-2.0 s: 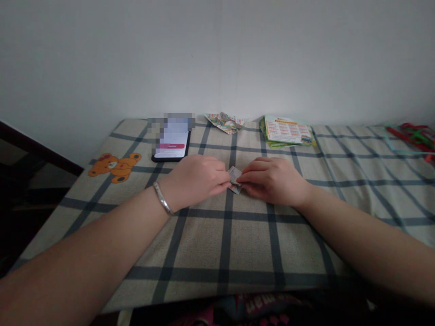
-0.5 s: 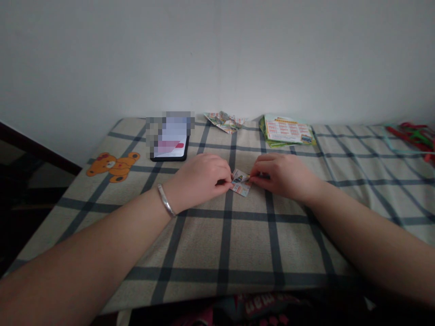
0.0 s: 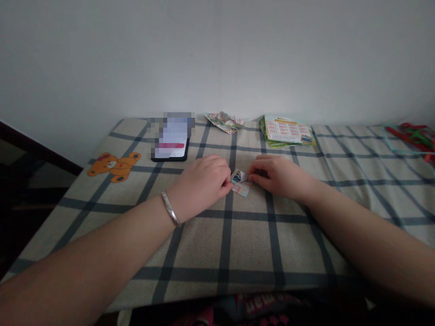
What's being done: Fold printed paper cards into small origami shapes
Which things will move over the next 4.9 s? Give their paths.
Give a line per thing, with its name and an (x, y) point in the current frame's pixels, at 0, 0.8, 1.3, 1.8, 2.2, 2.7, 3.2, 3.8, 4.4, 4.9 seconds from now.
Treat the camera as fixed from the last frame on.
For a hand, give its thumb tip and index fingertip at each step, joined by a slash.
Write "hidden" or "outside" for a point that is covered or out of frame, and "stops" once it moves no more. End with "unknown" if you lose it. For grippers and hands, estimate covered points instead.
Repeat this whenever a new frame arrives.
left hand: (230, 183)/(224, 186) (239, 191)/(234, 191) (236, 186)/(233, 179) (237, 186)/(232, 178) (238, 189)/(234, 180) (240, 190)/(238, 176) (239, 190)/(238, 174) (237, 189)/(237, 171) (235, 185)/(235, 177) (237, 185)/(233, 184)
right hand: (250, 178)/(252, 181) (247, 182)/(248, 185) (246, 178)/(247, 180) (245, 176)/(248, 178) (249, 183)/(247, 182) (245, 184)/(244, 182) (242, 180)/(241, 181) (242, 175)/(245, 180) (244, 177)/(245, 173) (246, 182)/(242, 180)

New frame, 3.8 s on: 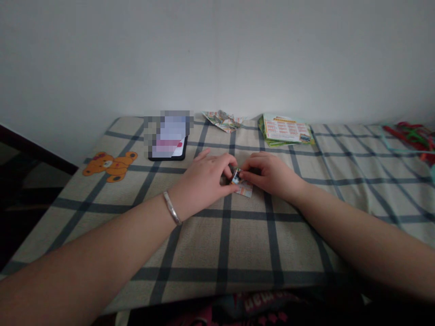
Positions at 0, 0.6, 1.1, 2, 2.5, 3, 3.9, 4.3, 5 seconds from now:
left hand: (236, 189)/(236, 170) (234, 184)/(234, 176) (235, 185)/(232, 183) (233, 185)/(230, 179) (236, 184)/(235, 182) (236, 183)/(233, 184) (234, 186)/(238, 183) stops
right hand: (240, 174)/(243, 179) (242, 176)/(243, 172) (244, 181)/(241, 179) (247, 175)/(249, 179) (247, 173)/(252, 177) (246, 172)/(253, 177) (252, 178)/(247, 181) stops

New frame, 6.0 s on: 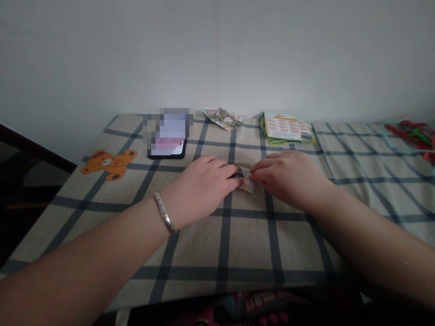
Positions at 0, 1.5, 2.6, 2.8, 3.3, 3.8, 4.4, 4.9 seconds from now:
right hand: (259, 177)/(253, 180) (271, 175)/(257, 179) (256, 172)/(256, 175) stops

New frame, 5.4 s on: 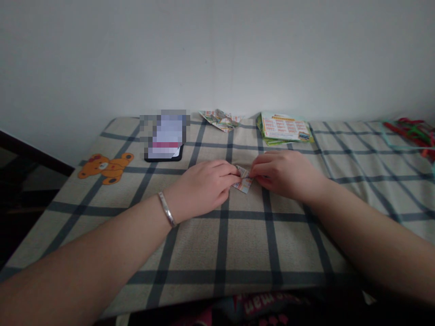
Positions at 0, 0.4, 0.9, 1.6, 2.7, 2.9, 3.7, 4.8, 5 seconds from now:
small folded printed paper: (243, 180) (243, 180) (241, 179) (238, 179) (234, 172) (231, 180) (236, 179) stops
left hand: (230, 186)/(240, 182) (232, 188)/(239, 182) (232, 181)/(233, 182) (231, 174)/(237, 156) (221, 165)/(225, 165) (221, 170)/(224, 170) (229, 186)/(225, 184) (231, 184)/(227, 185) (232, 183)/(228, 185)
right hand: (257, 176)/(255, 180) (261, 177)/(254, 180) (251, 176)/(252, 175) (250, 178)/(249, 177) (248, 176)/(237, 173) (245, 185)/(234, 182) (245, 186)/(247, 185) (245, 178)/(246, 181) (243, 176)/(244, 179)

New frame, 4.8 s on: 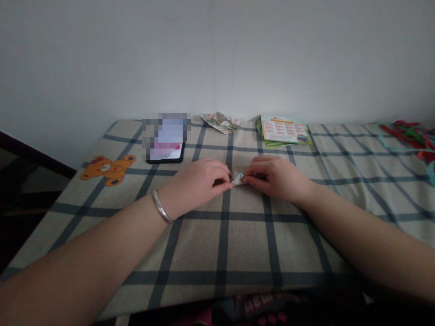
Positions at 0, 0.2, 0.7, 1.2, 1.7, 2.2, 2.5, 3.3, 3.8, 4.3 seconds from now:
left hand: (231, 186)/(228, 187) (233, 184)/(228, 186) (230, 182)/(225, 187) (230, 179)/(233, 180) (231, 184)/(230, 184) (230, 184)/(228, 184) (230, 184)/(231, 184) (231, 188)/(236, 181) (228, 191)/(237, 185) (227, 191)/(233, 188)
right hand: (245, 180)/(246, 183) (243, 178)/(245, 181) (242, 175)/(245, 179) (242, 175)/(245, 178) (242, 176)/(241, 173) (245, 179)/(241, 178) (245, 178)/(240, 177) (245, 178)/(242, 178) (244, 179)/(241, 181) (249, 184)/(243, 186)

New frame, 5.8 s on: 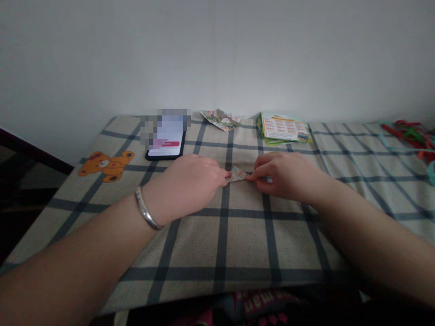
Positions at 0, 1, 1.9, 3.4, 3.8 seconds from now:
left hand: (220, 184)/(228, 184) (220, 185)/(228, 185) (224, 188)/(232, 184) (230, 173)/(229, 169) (232, 173)/(230, 169)
right hand: (258, 181)/(253, 184) (257, 182)/(252, 184) (251, 183)/(245, 181) (242, 176)/(238, 172) (240, 175)/(238, 173)

